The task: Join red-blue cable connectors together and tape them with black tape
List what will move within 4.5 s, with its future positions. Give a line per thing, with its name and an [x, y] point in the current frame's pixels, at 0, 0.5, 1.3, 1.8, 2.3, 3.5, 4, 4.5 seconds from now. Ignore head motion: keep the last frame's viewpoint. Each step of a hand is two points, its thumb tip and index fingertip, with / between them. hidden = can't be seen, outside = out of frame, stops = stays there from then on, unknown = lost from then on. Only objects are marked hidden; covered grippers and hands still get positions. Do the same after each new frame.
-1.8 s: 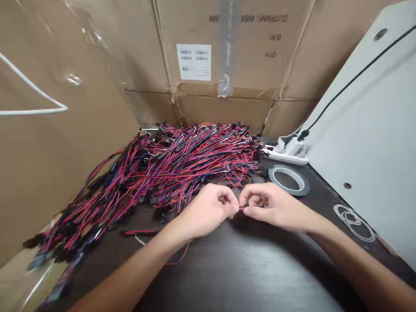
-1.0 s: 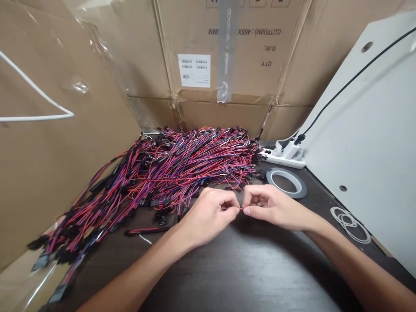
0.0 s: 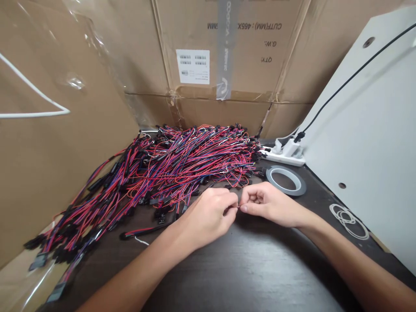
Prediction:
right hand: [238, 212]/[248, 212] [240, 211]/[247, 213] [244, 190]/[246, 209] [246, 200]/[249, 212] [243, 206]/[244, 210] stops

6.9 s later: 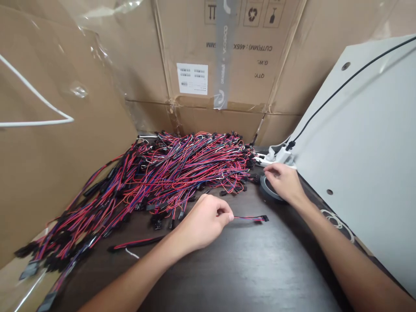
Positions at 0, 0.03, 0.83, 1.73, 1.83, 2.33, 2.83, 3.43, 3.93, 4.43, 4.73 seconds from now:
red-blue cable with black connectors: [237, 217] [237, 217] [239, 220] [233, 206] [233, 205] [230, 204] [229, 199] [232, 204] stops
small piece of black tape: hidden hidden hidden [254, 161] [250, 171] [237, 190] [241, 173] [250, 174] [250, 178] stops
left hand: [231, 216]/[232, 224] [232, 217]/[232, 225] [234, 219]/[234, 228] [228, 206]/[228, 215] [228, 206]/[229, 215] [225, 204]/[227, 212] [224, 199]/[227, 207] [226, 204]/[228, 214] [226, 205]/[227, 214] [227, 204]/[228, 213] [228, 205]/[231, 213]
right hand: [266, 172]/[264, 173] [266, 173]/[263, 173] [265, 172]/[265, 173] [254, 176]/[249, 162] [252, 178]/[247, 169] [242, 195]/[238, 195] [248, 197]/[238, 172] [256, 193]/[249, 172] [256, 195]/[250, 178] [255, 196]/[249, 179] [254, 195]/[248, 180]

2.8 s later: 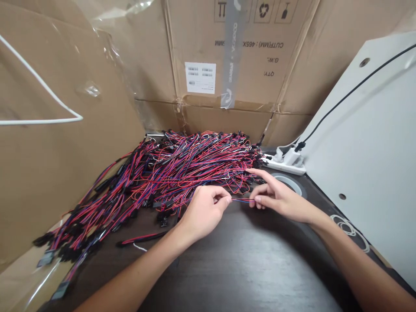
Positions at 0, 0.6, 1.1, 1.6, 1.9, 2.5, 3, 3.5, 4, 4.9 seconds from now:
red-blue cable with black connectors: [235, 199] [238, 205] [238, 205] [238, 204] [239, 205] [241, 208] [244, 211] [243, 213] stops
small piece of black tape: [248, 173] [257, 175] [257, 179] [256, 180] [256, 181] [253, 185] [241, 194] [240, 196] [237, 197] [241, 193]
left hand: [230, 199]/[232, 207] [232, 205]/[233, 215] [232, 206]/[233, 214] [233, 205]/[234, 213] [235, 205]/[236, 213] [235, 208]/[238, 217] [240, 210]/[242, 216] [239, 213]/[242, 219] [238, 214]/[239, 223] [241, 212]/[236, 228]
right hand: [255, 198]/[245, 172] [263, 194]/[256, 173] [264, 196]/[257, 178] [263, 198]/[256, 180] [261, 196]/[255, 181] [258, 200]/[253, 185] [247, 208]/[242, 194] [246, 212]/[240, 196] [245, 215]/[238, 200] [250, 214]/[242, 193]

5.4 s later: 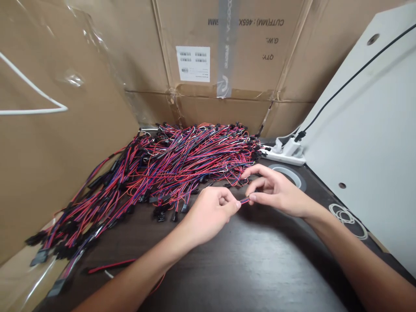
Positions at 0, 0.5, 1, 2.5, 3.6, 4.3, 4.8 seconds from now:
small piece of black tape: [243, 180] [239, 182] [236, 183] [240, 175] [231, 179] stops
left hand: [241, 203]/[236, 213] [235, 208]/[237, 218] [237, 209]/[239, 219] [233, 207]/[232, 213] [234, 209]/[233, 214] [238, 209]/[234, 210] [240, 212]/[235, 213]
right hand: [249, 199]/[244, 179] [248, 203]/[239, 183] [249, 205]/[234, 185] [252, 201]/[237, 173] [241, 206]/[227, 177] [243, 209]/[228, 176] [243, 209]/[228, 176]

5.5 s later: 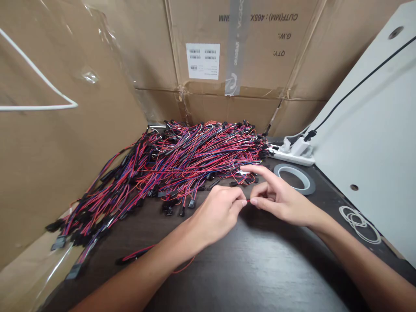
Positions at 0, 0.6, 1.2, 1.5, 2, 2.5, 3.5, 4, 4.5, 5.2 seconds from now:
red-blue cable with black connectors: [248, 201] [247, 202] [245, 199] [243, 197] [240, 191] [240, 193] [242, 197] [242, 198] [240, 195] [242, 197]
small piece of black tape: [242, 172] [241, 172] [250, 169] [251, 182] [246, 190] [244, 192] [243, 196] [242, 194] [242, 192] [243, 198]
left hand: [244, 201]/[246, 211] [242, 201]/[246, 211] [237, 199]/[242, 209] [236, 197]/[240, 207] [234, 193]/[239, 202] [234, 192]/[238, 201] [236, 197]/[239, 206] [238, 199]/[239, 208] [236, 195]/[236, 203] [239, 199]/[239, 208]
right hand: [252, 201]/[239, 170] [251, 203]/[237, 171] [256, 181]/[249, 168] [253, 181]/[251, 184] [250, 188]/[244, 190] [249, 191]/[244, 196] [250, 193]/[244, 201] [248, 195]/[240, 194] [252, 194]/[249, 198] [247, 196]/[246, 202]

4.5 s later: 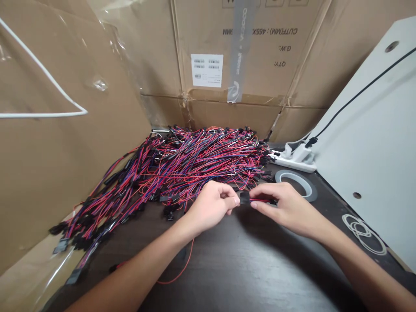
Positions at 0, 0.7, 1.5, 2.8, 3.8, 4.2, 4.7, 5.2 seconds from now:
red-blue cable with black connectors: [242, 201] [245, 203] [246, 210] [246, 208] stops
small piece of black tape: [244, 198] [245, 204] [246, 210] [246, 208] stops
left hand: [238, 201]/[239, 209] [241, 205]/[241, 214] [241, 209]/[242, 219] [241, 207]/[243, 217] [240, 207]/[243, 218] [244, 206]/[240, 220] [244, 206]/[239, 220] [243, 204]/[241, 216]
right hand: [254, 200]/[251, 204] [249, 203]/[248, 208] [251, 209]/[251, 216] [249, 205]/[250, 212] [245, 202]/[248, 209] [245, 200]/[248, 207] [248, 195]/[243, 198] [246, 204]/[247, 210]

